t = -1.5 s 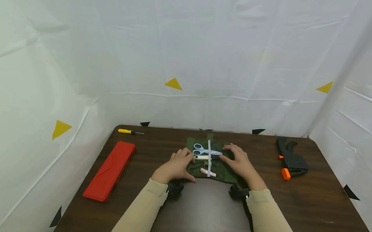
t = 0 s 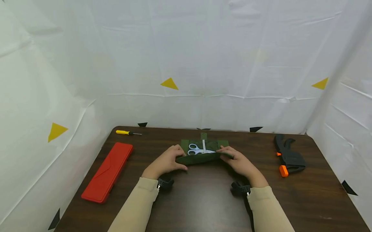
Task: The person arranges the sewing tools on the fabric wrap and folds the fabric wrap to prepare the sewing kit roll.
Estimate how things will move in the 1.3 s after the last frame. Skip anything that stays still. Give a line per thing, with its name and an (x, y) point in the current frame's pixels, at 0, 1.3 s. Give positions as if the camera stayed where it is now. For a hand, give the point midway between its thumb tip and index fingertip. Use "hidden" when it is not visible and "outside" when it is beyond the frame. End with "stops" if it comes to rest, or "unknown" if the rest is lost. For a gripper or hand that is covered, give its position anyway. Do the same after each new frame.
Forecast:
left hand: (189, 161) (189, 148)

